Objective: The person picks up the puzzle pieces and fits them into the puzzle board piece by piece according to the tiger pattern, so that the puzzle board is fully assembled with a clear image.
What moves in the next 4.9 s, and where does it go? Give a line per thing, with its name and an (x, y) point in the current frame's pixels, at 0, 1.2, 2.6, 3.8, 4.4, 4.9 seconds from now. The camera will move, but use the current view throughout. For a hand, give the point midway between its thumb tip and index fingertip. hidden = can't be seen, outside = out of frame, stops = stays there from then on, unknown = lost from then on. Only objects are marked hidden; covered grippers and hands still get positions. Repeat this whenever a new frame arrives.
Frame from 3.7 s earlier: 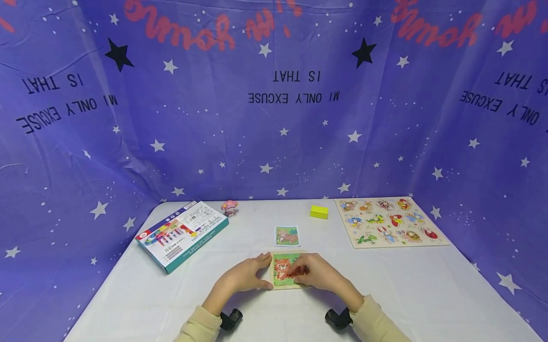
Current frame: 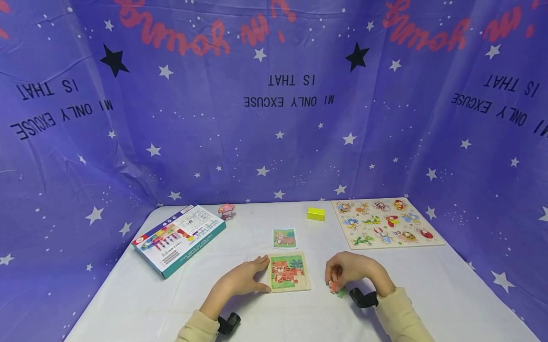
red-orange patterned puzzle piece: (333, 286) (303, 273) (300, 271) (300, 272) (300, 272) hidden
right hand: (332, 289) (301, 273) (296, 276) (299, 280) (299, 282) unknown

